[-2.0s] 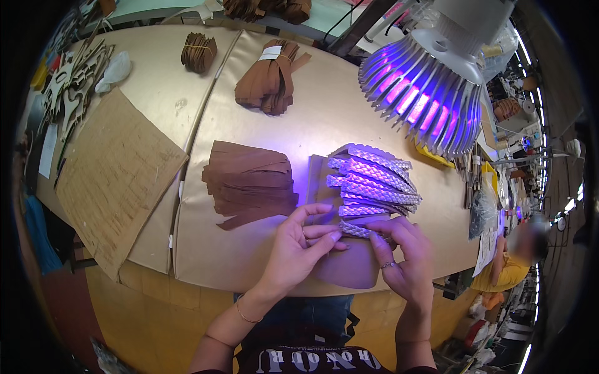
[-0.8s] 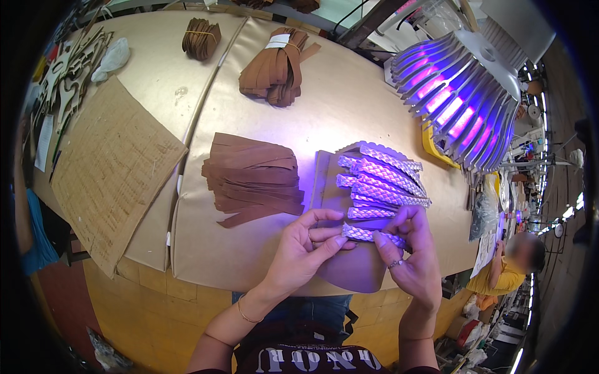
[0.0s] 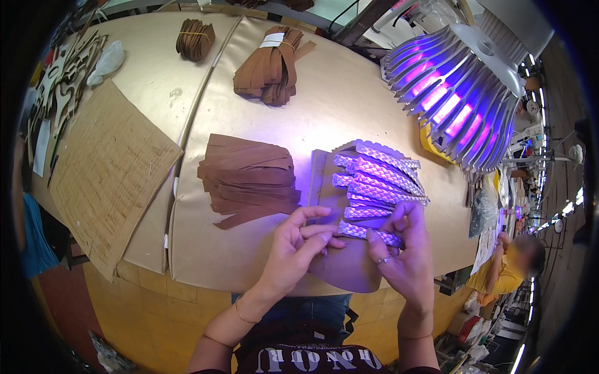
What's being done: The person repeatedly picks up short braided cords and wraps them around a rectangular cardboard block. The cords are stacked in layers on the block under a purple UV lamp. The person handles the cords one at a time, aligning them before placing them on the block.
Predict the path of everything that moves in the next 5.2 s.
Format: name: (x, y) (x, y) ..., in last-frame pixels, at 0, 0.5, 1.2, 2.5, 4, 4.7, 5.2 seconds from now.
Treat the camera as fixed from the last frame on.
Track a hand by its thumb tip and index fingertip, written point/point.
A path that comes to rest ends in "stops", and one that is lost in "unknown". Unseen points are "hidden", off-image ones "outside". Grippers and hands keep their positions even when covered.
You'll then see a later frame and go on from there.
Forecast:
left hand: (325, 233)/(326, 211) (337, 251)/(345, 236) (337, 254)/(348, 237) (341, 247)/(330, 205) (339, 241)/(315, 200) (338, 238)/(319, 197) (330, 239)/(323, 209)
right hand: (370, 233)/(390, 218) (370, 232)/(388, 218) (374, 232)/(396, 221) (380, 236)/(399, 225) (375, 245)/(400, 237) (369, 237)/(394, 229) (366, 231)/(387, 222)

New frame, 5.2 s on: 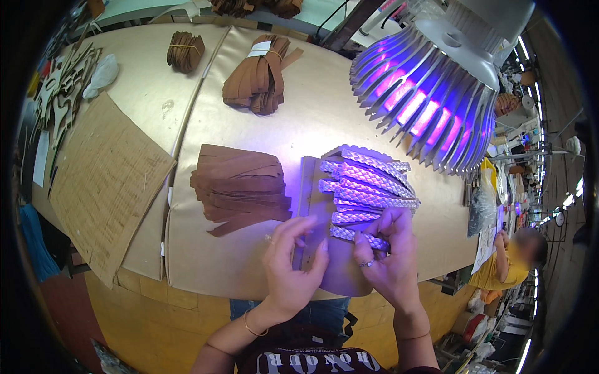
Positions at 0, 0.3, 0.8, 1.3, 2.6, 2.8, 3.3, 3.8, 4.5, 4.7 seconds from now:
silver braided cord with brown backing: (358, 238) (362, 239) (364, 240) (371, 238) (370, 241) (369, 240) (365, 239) (351, 238) (356, 248) (356, 248)
left hand: (322, 244)/(313, 214) (331, 260)/(343, 236) (326, 259)/(339, 233) (320, 258)/(334, 234) (328, 268)/(352, 244) (328, 268)/(352, 244) (323, 266)/(347, 245) (327, 275)/(341, 248) (350, 290)/(350, 253) (353, 289)/(350, 253)
right hand: (357, 235)/(378, 225) (357, 237)/(378, 228) (357, 237)/(377, 225) (386, 239)/(394, 242) (389, 243)/(396, 248) (388, 241)/(394, 244) (379, 241)/(382, 245) (362, 245)/(363, 249) (374, 252)/(369, 253) (375, 251)/(369, 252)

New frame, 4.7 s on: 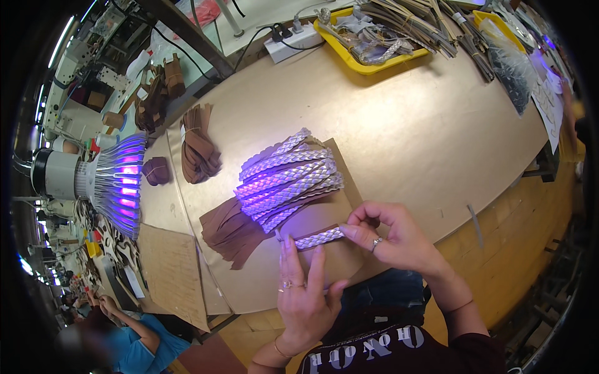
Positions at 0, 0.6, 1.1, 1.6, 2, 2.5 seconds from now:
silver braided cord with brown backing: (324, 237) (322, 236) (321, 237) (288, 167) hidden hidden
stack of silver braided cords: (288, 179) (288, 179) (288, 179) (288, 179) (314, 153) (291, 150)
left hand: (347, 276)/(319, 245) (351, 271)/(319, 245) (336, 281)/(300, 267) (317, 243)/(259, 213) (338, 192)/(281, 122) (310, 176)/(269, 131)
right hand: (345, 231)/(350, 231) (342, 230)/(345, 232) (343, 224)/(347, 226) (332, 140)/(337, 148) (348, 121)/(338, 128) (295, 104)/(278, 134)

